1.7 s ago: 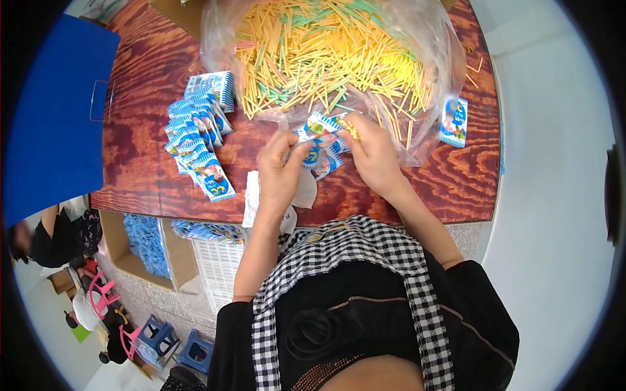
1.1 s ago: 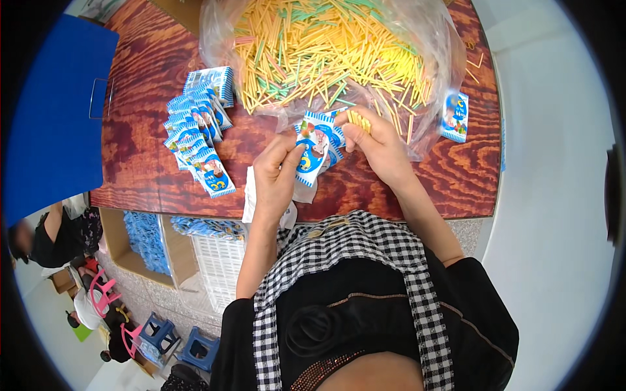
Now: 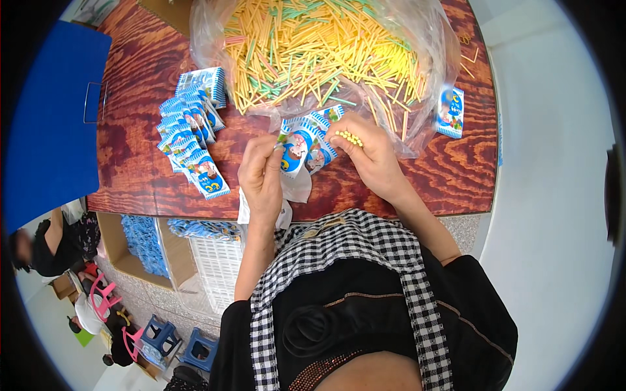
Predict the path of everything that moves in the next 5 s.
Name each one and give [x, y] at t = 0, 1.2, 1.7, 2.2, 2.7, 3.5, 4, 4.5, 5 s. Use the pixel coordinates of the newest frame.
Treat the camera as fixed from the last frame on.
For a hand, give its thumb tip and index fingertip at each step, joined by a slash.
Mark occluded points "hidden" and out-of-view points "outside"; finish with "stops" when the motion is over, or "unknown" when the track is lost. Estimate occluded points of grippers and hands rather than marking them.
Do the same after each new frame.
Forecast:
blue and white candy packet: [296, 149] [302, 152] [328, 155] [326, 159] [314, 161] [316, 152] [315, 155] [293, 173] [209, 167]
bunch of yellow candy sticks: [349, 138] [352, 142] [366, 105] [341, 114] [331, 125] [319, 139] hidden hidden hidden
left hand: [282, 150]/[282, 146] [282, 156]/[282, 144] [305, 161]/[310, 150] [312, 154]/[316, 145] [304, 159]/[308, 147] [295, 155]/[298, 143] [301, 155]/[304, 141] [297, 170]/[298, 153] [202, 167]/[202, 167]
right hand: [334, 138]/[332, 138] [334, 143]/[330, 142] [369, 82]/[351, 98] [339, 97]/[323, 109] [320, 152]/[299, 136] [362, 110]/[356, 103] [325, 143]/[322, 135] [301, 168]/[285, 159] [281, 184]/[276, 177]

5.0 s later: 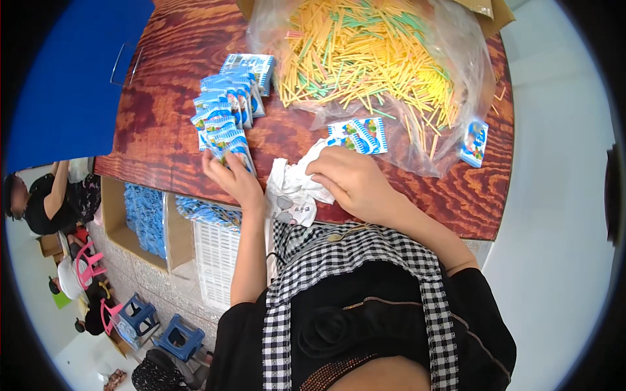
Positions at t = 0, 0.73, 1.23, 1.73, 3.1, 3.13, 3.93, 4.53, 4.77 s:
blue and white candy packet: hidden [350, 148] [353, 150] [352, 162] [329, 137] [326, 136] [237, 320] [260, 125] [292, 108]
bunch of yellow candy sticks: hidden hidden hidden hidden [398, 46] [398, 44] hidden hidden [384, 72]
left hand: [229, 152]/[227, 152] [329, 157]/[333, 146] [340, 161]/[337, 136] [344, 155]/[338, 155] [321, 144]/[322, 144] [319, 143]/[321, 144] [202, 291]/[244, 339] [260, 144]/[269, 149] [289, 124]/[304, 117]
right hand: [318, 180]/[314, 173] [350, 150]/[362, 125] [360, 148]/[366, 145] [369, 138]/[373, 139] [390, 47]/[390, 52] [392, 46]/[390, 50] [365, 72]/[361, 68] [363, 87]/[360, 75] [373, 71]/[371, 77]

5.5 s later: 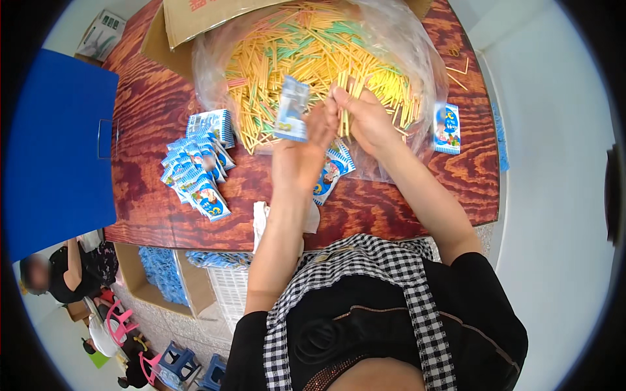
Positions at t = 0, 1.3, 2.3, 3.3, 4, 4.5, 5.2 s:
blue and white candy packet: [292, 109] [322, 104] [297, 129] [293, 132] [267, 164] [279, 169] [328, 180]
bunch of yellow candy sticks: [348, 101] [336, 120] [333, 121] [341, 131] [341, 147] [342, 156] [328, 127]
left hand: [295, 115]/[306, 104] [306, 111]/[314, 105] [296, 133]/[305, 118] [294, 136]/[307, 123] [261, 176]/[257, 168] [271, 182]/[272, 179] [311, 190]/[312, 182]
right hand: [335, 91]/[331, 97] [322, 133]/[321, 119] [314, 122]/[313, 107] [319, 127]/[311, 126] [318, 146]/[308, 148] [318, 156]/[306, 157] [325, 102]/[318, 128]

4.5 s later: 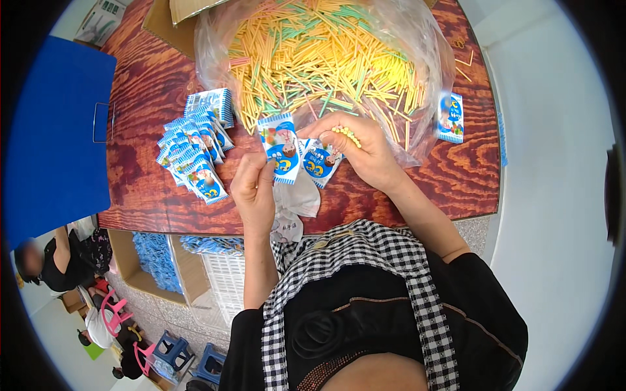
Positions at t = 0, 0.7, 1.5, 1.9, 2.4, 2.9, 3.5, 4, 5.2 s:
blue and white candy packet: [281, 149] [330, 163] [333, 168] [334, 160] [326, 160] [323, 173] [310, 164] [286, 177] [213, 195]
bunch of yellow candy sticks: [347, 136] [336, 104] [349, 122] [346, 127] hidden hidden hidden hidden hidden
left hand: [272, 163]/[273, 160] [312, 172]/[314, 164] [318, 175]/[321, 165] [323, 170]/[325, 159] [316, 167]/[318, 155] [322, 170]/[325, 160] [297, 162]/[304, 149] [285, 176]/[286, 164] [319, 157]/[306, 145]
right hand: [322, 135]/[310, 136] [333, 79]/[325, 105] [351, 97]/[339, 119] [338, 123]/[320, 135] [333, 133]/[316, 130] [329, 154]/[327, 149] [320, 159]/[318, 148] [294, 172]/[283, 165] [337, 148]/[338, 134]

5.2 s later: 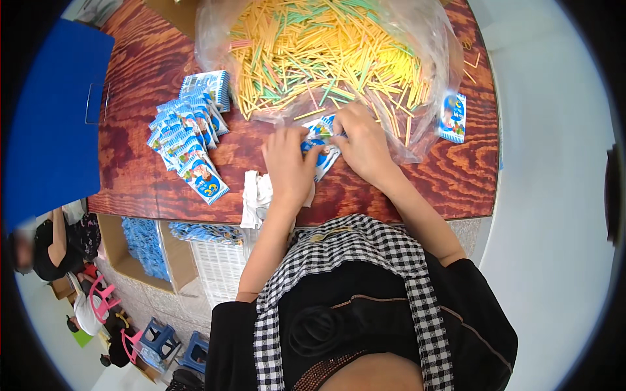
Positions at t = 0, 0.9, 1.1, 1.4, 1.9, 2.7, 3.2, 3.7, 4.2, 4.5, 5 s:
blue and white candy packet: [321, 152] [322, 144] [320, 133] [321, 137] [313, 142] [331, 156] [282, 122] [371, 105] [493, 76] [476, 39] [320, 91]
bunch of yellow candy sticks: hidden hidden hidden hidden hidden hidden [362, 66] [354, 75] [372, 94] [369, 90] [360, 67]
left hand: [317, 145]/[305, 133] [305, 137]/[300, 137] [306, 137]/[299, 135] [303, 138]/[299, 139] [301, 143]/[296, 148] [316, 157]/[313, 153] [270, 125]/[277, 115] [340, 97]/[345, 92] [480, 54]/[482, 51] [464, 28]/[464, 25] [315, 88]/[331, 78]
right hand: [337, 138]/[339, 123] [335, 129]/[343, 122] [335, 123]/[344, 117] [338, 125]/[347, 120] [334, 111]/[334, 98] [329, 74]/[324, 62] [342, 54]/[347, 61] [354, 75]/[347, 77] [359, 83]/[360, 90] [366, 81]/[358, 82] [350, 66]/[347, 62]

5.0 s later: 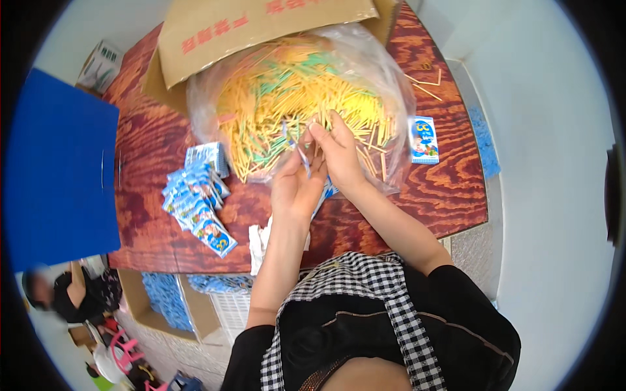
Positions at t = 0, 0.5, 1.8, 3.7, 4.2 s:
blue and white candy packet: [296, 150] [295, 171] [288, 184] [303, 199] [345, 198]
bunch of yellow candy sticks: [323, 122] [324, 139] [330, 150] [356, 170] [373, 161]
left hand: [292, 148]/[304, 136] [294, 170]/[303, 158] [284, 183]/[292, 167] [292, 198]/[302, 187] [337, 195]/[347, 186]
right hand: [314, 124]/[312, 121] [316, 146]/[313, 146] [324, 144]/[319, 146] [357, 175]/[356, 164] [364, 159]/[359, 158]

